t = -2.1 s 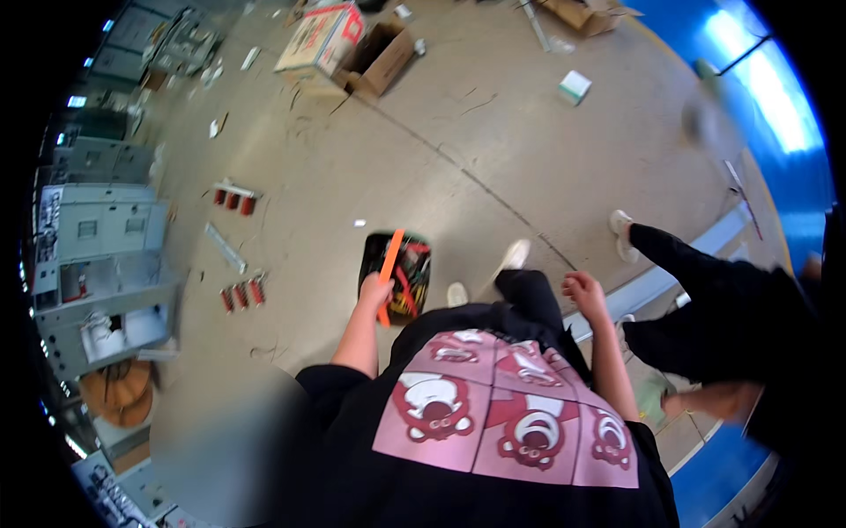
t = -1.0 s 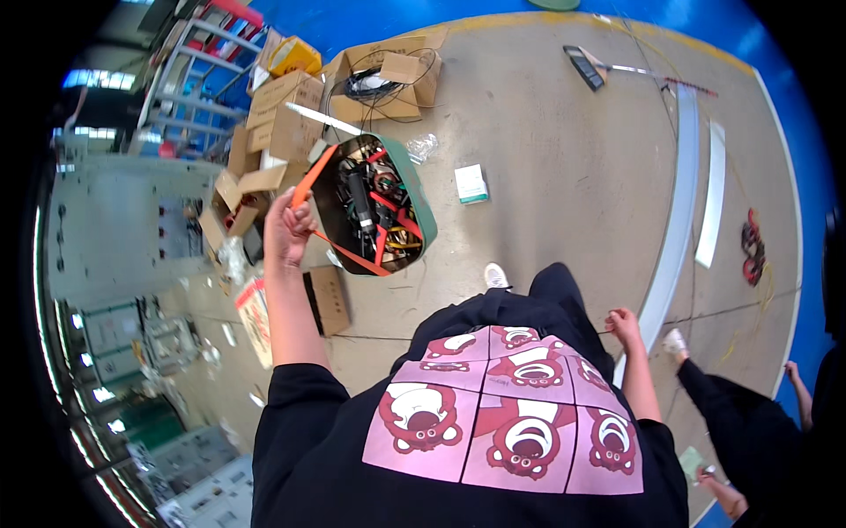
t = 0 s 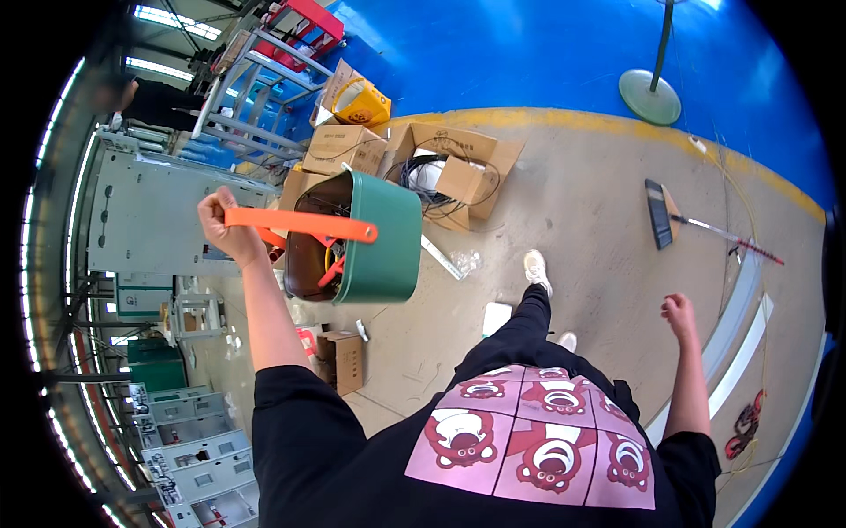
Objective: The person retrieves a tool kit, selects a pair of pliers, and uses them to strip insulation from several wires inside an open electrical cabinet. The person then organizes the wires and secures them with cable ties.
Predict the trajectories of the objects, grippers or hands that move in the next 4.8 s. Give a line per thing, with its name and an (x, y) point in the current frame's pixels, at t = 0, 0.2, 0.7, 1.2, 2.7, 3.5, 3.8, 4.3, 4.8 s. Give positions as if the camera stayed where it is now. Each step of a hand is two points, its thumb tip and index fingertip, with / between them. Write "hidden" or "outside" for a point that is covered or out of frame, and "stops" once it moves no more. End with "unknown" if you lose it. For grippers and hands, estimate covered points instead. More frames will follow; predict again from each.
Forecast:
green tool basket with orange handle: (352, 238) (361, 194) (386, 42) outside outside outside outside outside outside
left hand: (223, 188)/(225, 200) (217, 149)/(221, 155) outside/(275, 10) outside outside outside outside outside outside
right hand: (667, 298)/(664, 298) (649, 300)/(647, 303) (633, 175)/(632, 180) (587, 53)/(587, 56) outside outside outside outside/(290, 0) (298, 1)/(295, 4)

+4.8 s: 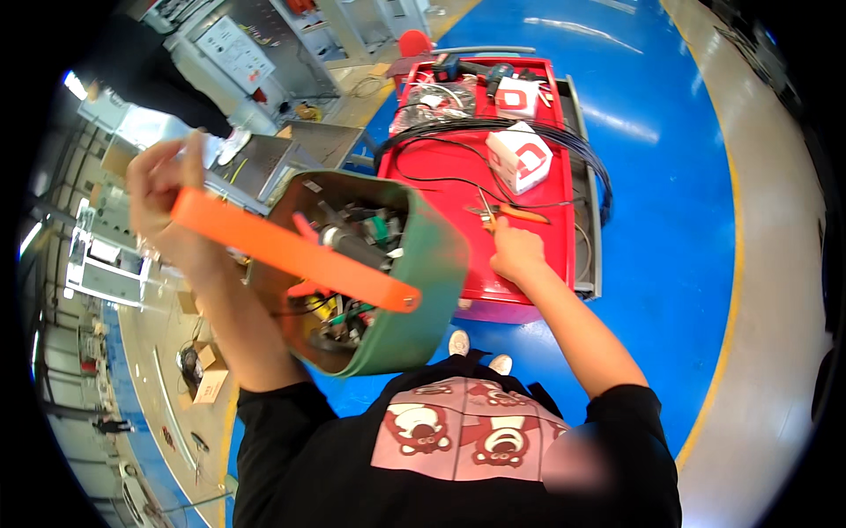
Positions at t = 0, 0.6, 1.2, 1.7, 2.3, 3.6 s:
green tool basket with orange handle: (360, 271) (454, 241) stops
black electric screwdriver: (474, 227) (474, 227) (474, 227) (474, 227) (474, 227) (507, 191)
screwdriver with green and orange handle: (490, 215) (635, 240) (507, 195) (455, 247) (453, 240) (446, 258)
orange-handled wire strippers: (508, 216) (613, 232) (499, 185) (452, 227) (449, 218) (435, 232)
left hand: (198, 142)/(181, 142) (454, 117)/(444, 115) (399, 331)/(399, 314) (367, 229)/(360, 218) (363, 210)/(365, 201) (357, 185)/(363, 170)
right hand: (500, 255)/(506, 234) (631, 279)/(625, 252) (557, 231)/(538, 209) (503, 279)/(488, 257) (492, 273)/(482, 250) (520, 243)/(549, 223)

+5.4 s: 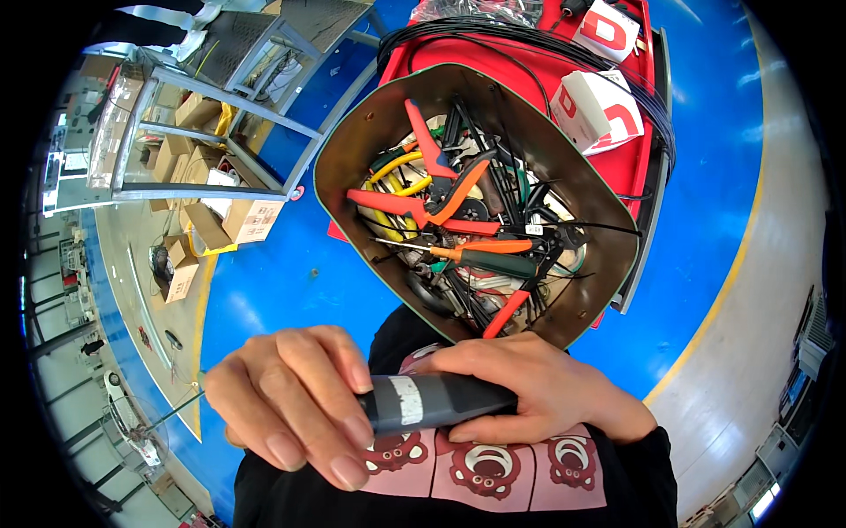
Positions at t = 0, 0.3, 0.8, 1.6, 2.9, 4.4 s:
yellow-handled cutting pliers: (397, 178) (397, 178) (397, 178) (426, 149) (392, 478) (348, 87)
black electric screwdriver: (416, 401) (500, 308) (580, 213) (533, 216) (327, 339) hidden
left hand: (236, 427)/(287, 456) (368, 270)/(381, 211) (372, 147)/(378, 132) (414, 142)/(416, 123) (250, 304)/(260, 294) (249, 163)/(263, 145)
right hand: (456, 438)/(428, 369) (517, 369)/(527, 293) (598, 253)/(616, 214) (550, 262)/(567, 234) (346, 414)/(347, 382) (306, 111)/(368, 61)

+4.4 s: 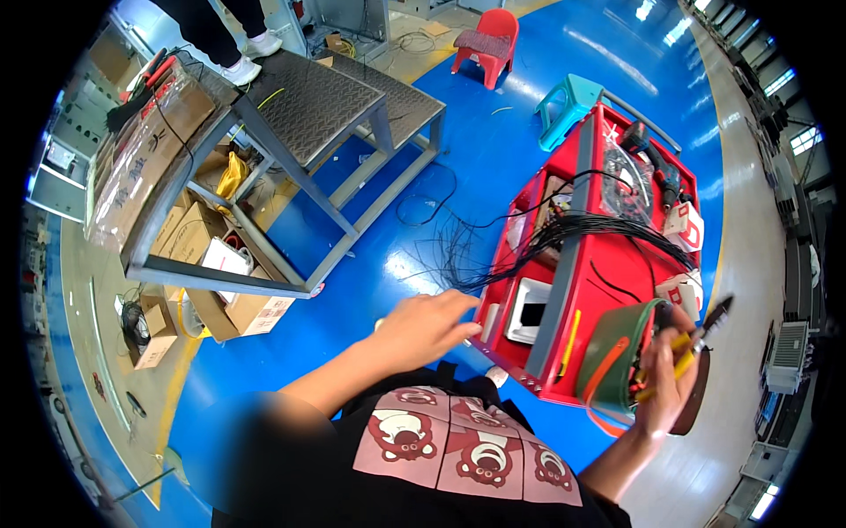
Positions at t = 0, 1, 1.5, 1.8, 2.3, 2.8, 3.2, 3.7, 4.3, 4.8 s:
yellow-handled cutting pliers: (690, 343) (564, 43) (576, 28) outside outside outside outside outside outside outside
left hand: (476, 330)/(473, 305) (465, 77)/(465, 72) (504, 54)/(503, 54) (498, 16)/(496, 15) outside outside outside outside outside outside
right hand: (662, 346)/(675, 312) (556, 40)/(552, 40) (566, 27)/(565, 27) outside outside outside outside outside outside outside

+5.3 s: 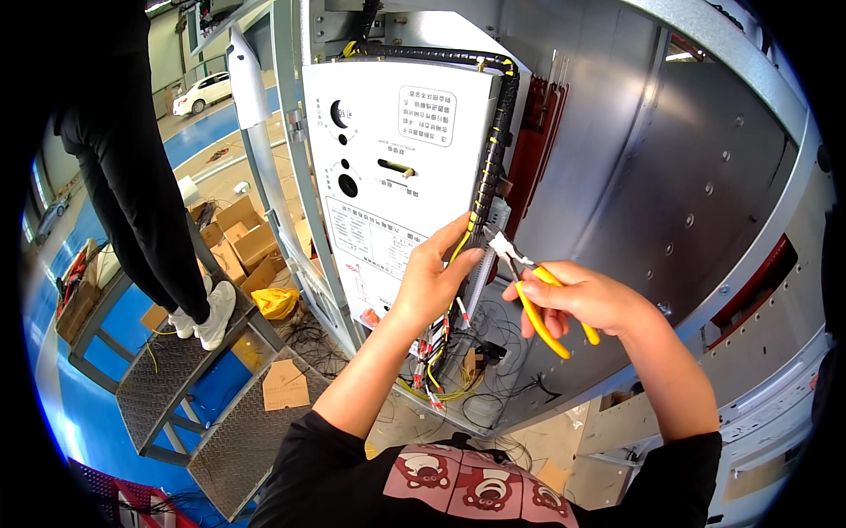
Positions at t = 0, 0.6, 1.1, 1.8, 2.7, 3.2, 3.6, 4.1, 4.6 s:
yellow-handled cutting pliers: (526, 280) (530, 274) (558, 326) (491, 422) (506, 395) (525, 404) (558, 377) (477, 305) (478, 300)
black wrapped wire bundle: (473, 227) (471, 225) (455, 235) (468, 203) (457, 218) (475, 205) (422, 254) (420, 263) (429, 258)
left hand: (478, 254)/(474, 217) (474, 257)/(471, 218) (457, 251)/(464, 231) (476, 220)/(475, 238) (361, 337)/(350, 321) (513, 235)/(512, 208) (463, 285)/(444, 224) (369, 290)/(418, 252) (378, 304)/(417, 244)
right hand: (524, 282)/(516, 300) (520, 281)/(526, 306) (546, 346)/(541, 349) (485, 452)/(480, 427) (511, 392)/(482, 388) (516, 417)/(505, 401) (546, 391)/(539, 375) (517, 338)/(494, 262) (526, 335)/(501, 258)

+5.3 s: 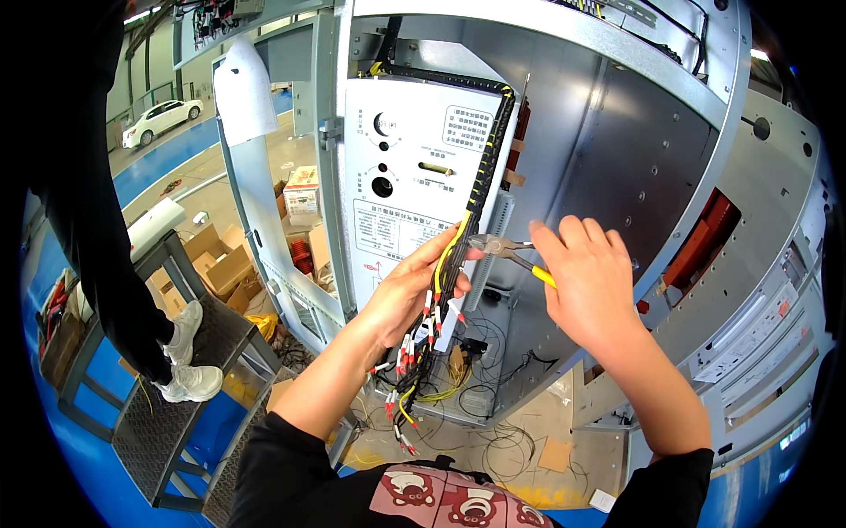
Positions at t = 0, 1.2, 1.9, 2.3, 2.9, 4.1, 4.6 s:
yellow-handled cutting pliers: (516, 255) (534, 277) (509, 283) (511, 282) (518, 291) (496, 308) (505, 327)
black wrapped wire bundle: (464, 235) (467, 243) (459, 254) (465, 254) (465, 253) (448, 262) (447, 277)
left hand: (451, 257)/(461, 225) (449, 239)/(469, 230) (447, 268)/(470, 258) (454, 271)/(476, 260) (446, 253)/(475, 257) (429, 279)/(451, 273) (424, 295)/(446, 297)
right hand: (562, 268)/(548, 241) (563, 294)/(564, 286) (551, 300)/(536, 259) (552, 294)/(543, 256) (564, 312)/(556, 294) (541, 321)/(540, 296) (549, 336)/(544, 324)

